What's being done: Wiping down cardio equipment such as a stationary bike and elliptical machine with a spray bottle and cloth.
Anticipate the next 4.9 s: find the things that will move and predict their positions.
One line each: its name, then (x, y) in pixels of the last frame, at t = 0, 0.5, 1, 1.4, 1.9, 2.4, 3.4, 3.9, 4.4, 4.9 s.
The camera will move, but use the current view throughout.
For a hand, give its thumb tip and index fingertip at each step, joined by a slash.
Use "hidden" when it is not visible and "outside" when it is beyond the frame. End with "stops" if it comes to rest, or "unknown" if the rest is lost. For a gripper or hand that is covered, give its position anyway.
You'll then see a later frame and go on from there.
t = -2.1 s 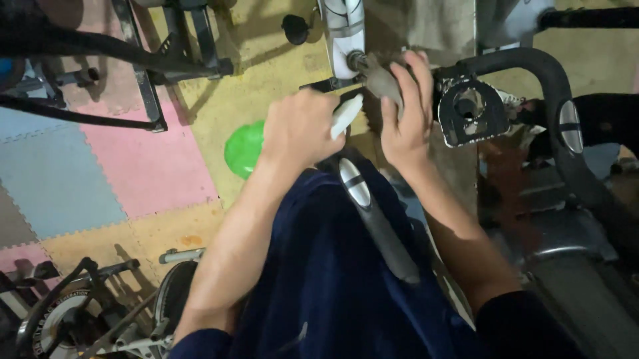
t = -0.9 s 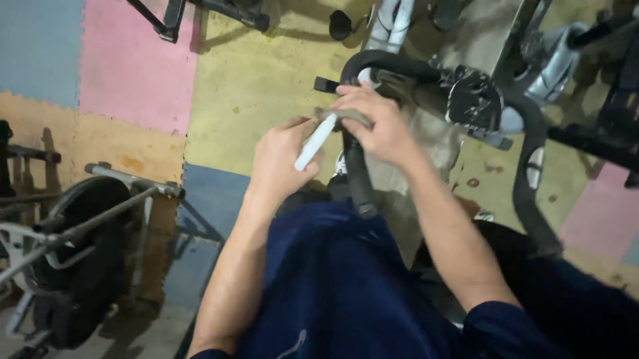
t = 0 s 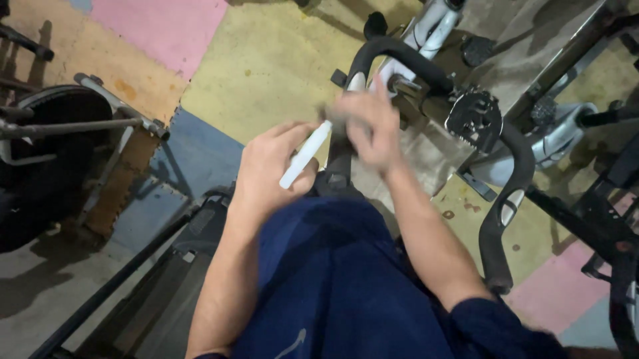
green spray bottle with white trigger: (302, 160) (279, 170) (256, 161) (267, 147) (361, 115) (357, 114) (353, 109) (350, 111) (348, 110) (316, 130)
grey-brown cloth: (341, 118) (331, 125) (344, 80) (351, 176) (508, 94) (446, 111) (445, 102) (442, 99) (440, 94) (436, 89)
left hand: (308, 160)/(317, 130) (286, 174)/(302, 140) (261, 167)/(283, 135) (274, 149)/(292, 125) (424, 145)/(429, 122) (409, 138)/(409, 125) (402, 141)/(422, 120) (405, 134)/(428, 108) (407, 134)/(432, 110) (359, 130)/(381, 89)
right hand: (350, 119)/(341, 104) (337, 130)/(334, 116) (345, 76)/(345, 65) (364, 157)/(356, 150) (509, 65)/(497, 54) (441, 111)/(436, 105) (461, 108)/(447, 84) (428, 111)/(417, 100) (438, 99)/(439, 95) (428, 68)/(412, 58)

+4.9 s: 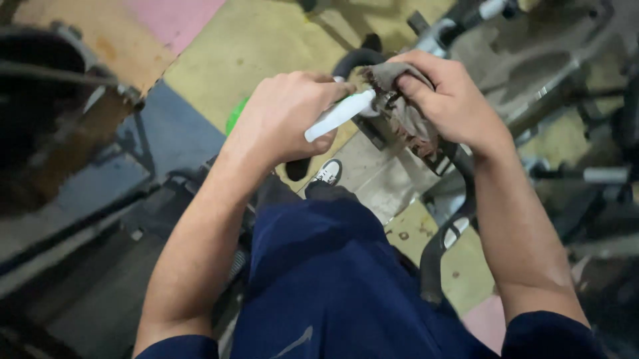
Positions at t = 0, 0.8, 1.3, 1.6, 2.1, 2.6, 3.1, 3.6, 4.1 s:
green spray bottle with white trigger: (285, 118) (94, 107) outside outside outside (90, 239) (162, 232) (199, 215) (212, 210)
grey-brown cloth: (404, 105) (183, 38) (32, 19) outside outside (69, 175) (127, 203) (189, 192) (211, 192)
left hand: (326, 126)/(353, 92) (104, 109)/(78, 62) outside outside outside (94, 231)/(68, 256) (171, 235)/(158, 240) (204, 217)/(197, 224) (212, 211)/(212, 220)
right hand: (400, 83)/(387, 71) (140, 9)/outside outside outside outside (39, 191)/(44, 189) (124, 206)/(119, 216) (197, 190)/(196, 195) (225, 185)/(228, 186)

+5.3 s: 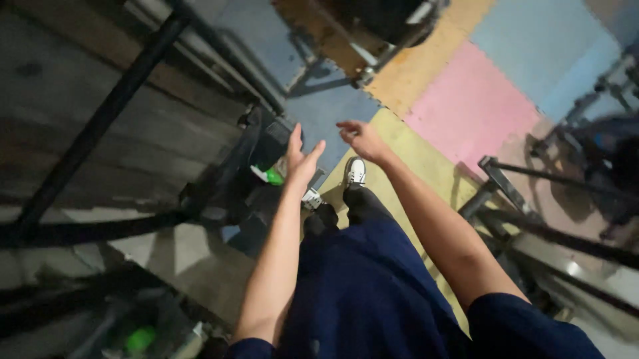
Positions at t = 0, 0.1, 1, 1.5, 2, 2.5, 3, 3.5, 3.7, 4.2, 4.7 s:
grey and black elliptical with saddle: (384, 20) (384, 20) (384, 20) (384, 20) (384, 20) outside outside outside outside outside outside
left hand: (323, 144)/(299, 126) (340, 135)/(316, 112) (498, 15)/(453, 8) outside outside (447, 15)/(427, 21) (442, 13)/(432, 14) (431, 7)/(427, 20) (432, 11)/(418, 16) outside (408, 28)/(397, 40)
right hand: (343, 135)/(339, 128) (361, 129)/(356, 120) outside outside outside outside outside outside outside outside outside

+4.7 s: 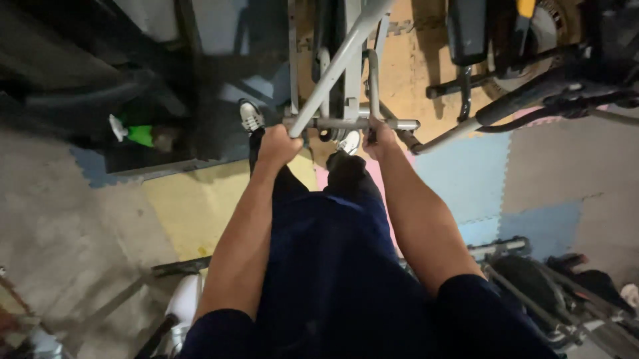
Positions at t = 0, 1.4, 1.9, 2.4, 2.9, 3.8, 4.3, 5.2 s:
grey and black elliptical with saddle: (344, 50) (341, 48) (342, 32) (342, 32) (342, 32) (340, 7) (327, 20) (307, 9)
left hand: (297, 140)/(287, 138) (288, 155)/(300, 148) (252, 82)/(269, 61) (259, 8)/outside outside outside outside outside
right hand: (370, 115)/(369, 123) (377, 132)/(376, 141) (336, 136)/(341, 147) (280, 43)/(288, 26) outside outside outside outside

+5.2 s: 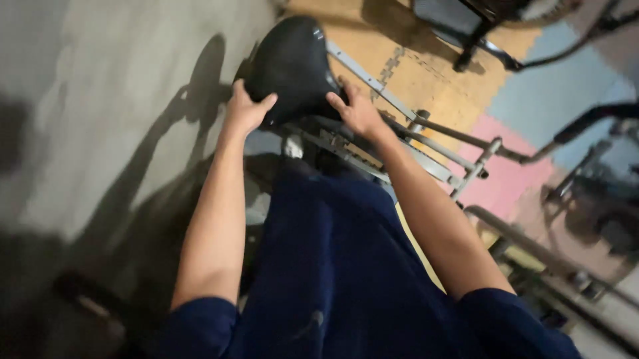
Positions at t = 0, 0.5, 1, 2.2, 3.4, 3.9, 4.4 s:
yellow and black elliptical: (504, 8) (504, 8) (504, 8) (504, 8) (504, 8) (504, 8) outside
left hand: (277, 95)/(252, 82) (382, 108)/(381, 50) (531, 228)/(575, 169) outside outside outside outside/(630, 6)
right hand: (329, 98)/(342, 78) (423, 124)/(435, 107) (632, 336)/(630, 306) outside outside outside outside

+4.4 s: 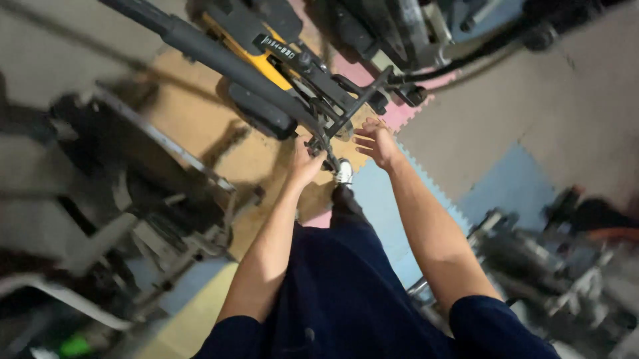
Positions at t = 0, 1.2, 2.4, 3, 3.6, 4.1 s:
yellow and black elliptical: (270, 60) (276, 56) (270, 66) (255, 54) (257, 42) (269, 30)
left hand: (324, 151)/(310, 139) (335, 132)/(330, 135) (312, 154)/(309, 159) (285, 161)/(289, 157) (142, 84)/(127, 97) outside
right hand: (365, 125)/(365, 119) (352, 100)/(340, 106) (341, 131)/(337, 142) (329, 98)/(323, 96) (303, 15)/(295, 14) outside

